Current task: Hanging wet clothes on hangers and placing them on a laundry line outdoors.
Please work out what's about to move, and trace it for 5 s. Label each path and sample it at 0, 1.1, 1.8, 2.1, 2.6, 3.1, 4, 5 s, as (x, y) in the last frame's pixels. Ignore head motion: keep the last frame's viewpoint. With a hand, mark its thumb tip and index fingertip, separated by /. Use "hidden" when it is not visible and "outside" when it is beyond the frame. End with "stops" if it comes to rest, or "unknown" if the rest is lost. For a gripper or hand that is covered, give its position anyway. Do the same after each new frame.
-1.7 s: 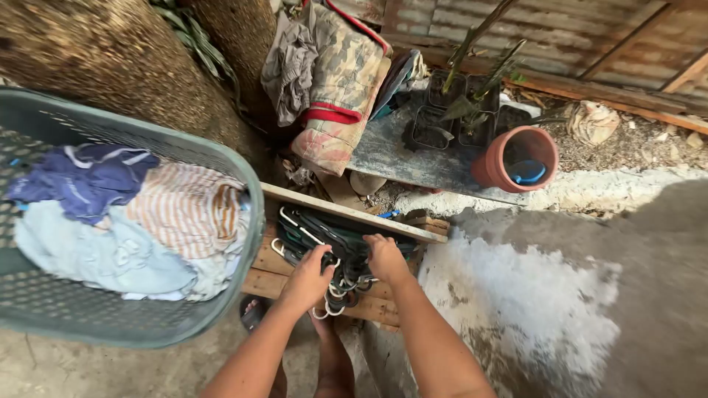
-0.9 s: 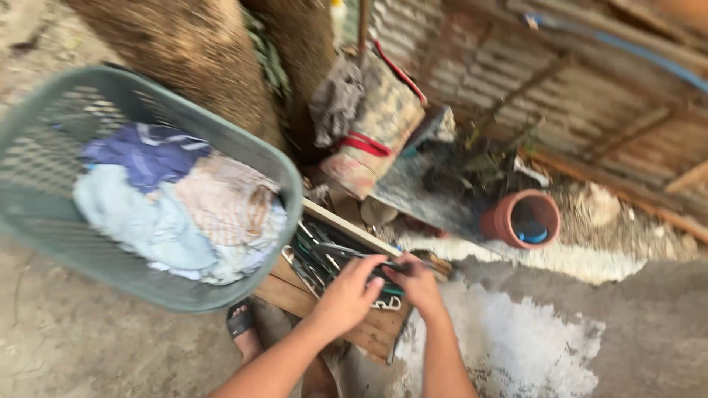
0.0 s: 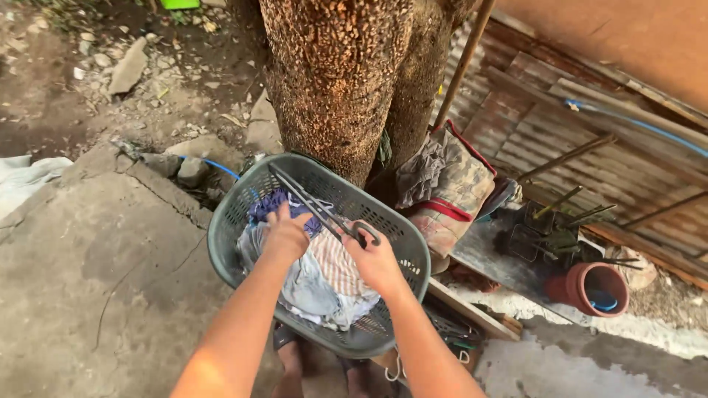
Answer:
purple tank top with white trim: (290, 210) (297, 232) (304, 253) (300, 253) (317, 258) (331, 262) (294, 229) (314, 256)
black plastic hanger: (326, 216) (348, 215) (311, 197) (299, 197) (321, 206) (336, 205) (359, 228) (391, 220)
left hand: (303, 233)/(310, 213) (310, 200)/(305, 199) (305, 222)/(301, 224) (299, 237)/(298, 236) (292, 210)/(296, 213) (332, 207)/(344, 220) (316, 182)/(324, 184) (348, 205)/(330, 207)
right hand: (346, 239)/(343, 234) (363, 237)/(359, 232) (333, 228)/(337, 223) (324, 226)/(329, 221) (341, 241)/(347, 234) (335, 263)/(342, 253) (376, 240)/(375, 236) (341, 256)/(332, 245)

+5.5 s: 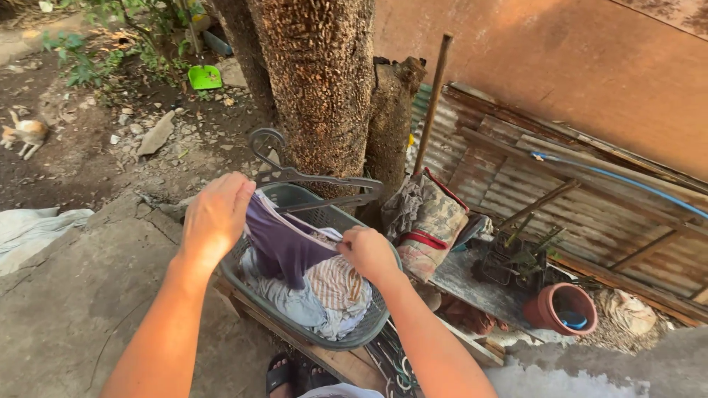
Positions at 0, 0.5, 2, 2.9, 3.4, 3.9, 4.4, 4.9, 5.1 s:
purple tank top with white trim: (283, 243) (297, 241) (280, 258) (98, 226) outside outside outside outside outside
black plastic hanger: (299, 188) (287, 203) (256, 202) (13, 171) outside outside hidden hidden hidden
left hand: (251, 185)/(242, 192) (246, 197)/(239, 203) (192, 185)/(189, 202) (20, 200)/(25, 213) outside outside outside unknown
right hand: (343, 245)/(350, 245) (357, 241)/(350, 217) (325, 207)/(325, 198) (34, 196)/(8, 166) outside outside outside unknown

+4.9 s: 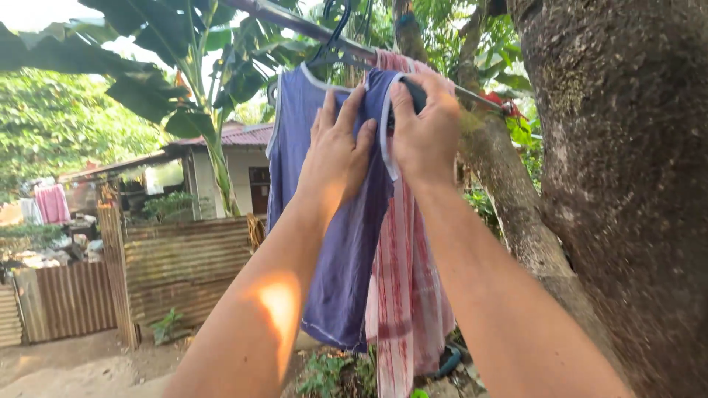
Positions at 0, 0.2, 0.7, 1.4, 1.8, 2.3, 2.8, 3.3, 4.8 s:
purple tank top with white trim: (332, 216) (337, 213) (337, 224) (359, 207) (359, 207) hidden hidden hidden hidden
black plastic hanger: (334, 61) (329, 64) (329, 87) (362, 88) hidden hidden hidden hidden hidden
left hand: (372, 124)/(357, 86) (370, 128)/(353, 89) (368, 145)/(352, 113) (370, 195)/(354, 158) (453, 393)/(450, 357) outside unknown
right hand: (398, 84)/(408, 77) (385, 85)/(390, 81) (385, 107)/(390, 103) (412, 143)/(433, 104) outside outside unknown

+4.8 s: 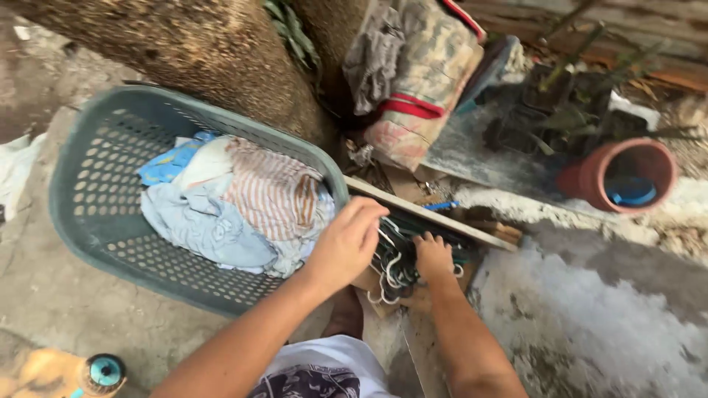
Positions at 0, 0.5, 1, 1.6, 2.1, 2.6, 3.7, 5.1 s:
white tank top with pink trim: (207, 163) (207, 163) (207, 163) (219, 180) (217, 171) (112, 213) (129, 262) (168, 247)
black plastic hanger: hidden (446, 244) (361, 225) (226, 205) (216, 188) (113, 190) outside (170, 207)
left hand: (376, 225)/(383, 212) (381, 234)/(387, 219) (232, 189)/(233, 176) (191, 162)/(186, 160) (197, 172)/(193, 160) (23, 176)/(29, 193) (121, 250)/(99, 199) (41, 234)/(68, 225)
right hand: (423, 255)/(415, 240) (423, 254)/(417, 243) (372, 257)/(360, 228) (220, 205)/(218, 174) (216, 199)/(214, 192) (100, 226)/(119, 202) outside (186, 223)/(193, 209)

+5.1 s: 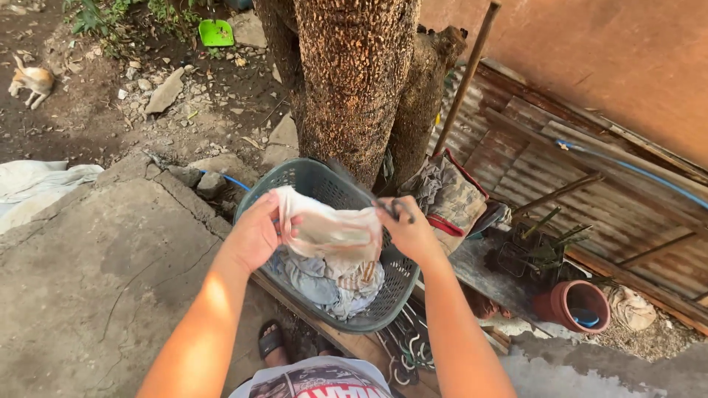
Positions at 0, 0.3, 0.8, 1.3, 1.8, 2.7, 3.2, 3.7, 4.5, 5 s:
white tank top with pink trim: (330, 230) (310, 232) (322, 241) (324, 231) (333, 242) (320, 233) (338, 227) (328, 218) outside outside
black plastic hanger: (371, 201) (346, 227) (342, 214) (349, 197) (375, 217) (317, 209) (329, 194) (294, 184) outside outside
left hand: (273, 197)/(288, 197) (286, 206)/(289, 195) (310, 210)/(309, 207) (317, 204)/(311, 204) (324, 217)/(322, 214) (265, 219)/(261, 216) (279, 205)/(274, 197) (261, 182)/(245, 165) outside/(33, 133) outside
right hand: (380, 211)/(377, 207) (359, 233)/(369, 228) (343, 220)/(354, 210) (372, 203)/(385, 181) (334, 230)/(338, 218) (376, 204)/(373, 189) (383, 177)/(378, 168) (356, 142)/(362, 147) (79, 223)/(31, 184) outside

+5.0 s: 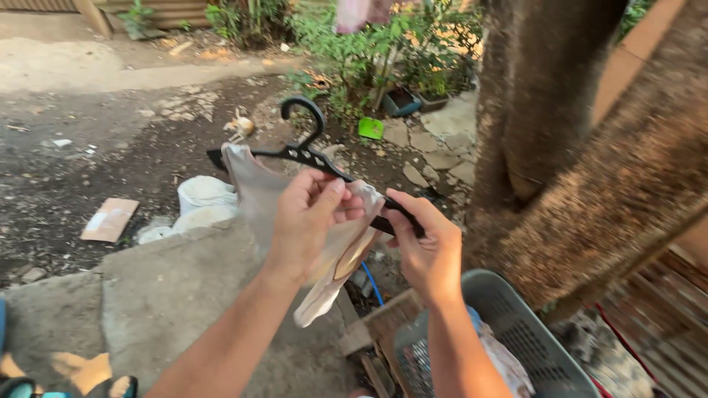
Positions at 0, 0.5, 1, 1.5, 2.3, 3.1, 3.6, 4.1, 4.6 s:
white tank top with pink trim: (304, 232) (274, 167) (273, 5) outside outside outside outside stops
black plastic hanger: (310, 166) (269, 82) outside outside outside outside outside hidden hidden
left hand: (336, 183)/(338, 181) (291, 117)/(302, 119) outside outside outside outside outside (336, 58)/(342, 38) (456, 221)/(460, 211)
right hand: (391, 213)/(387, 194) (356, 132)/(356, 119) outside outside outside outside outside (384, 77)/(383, 60) (484, 242)/(483, 229)

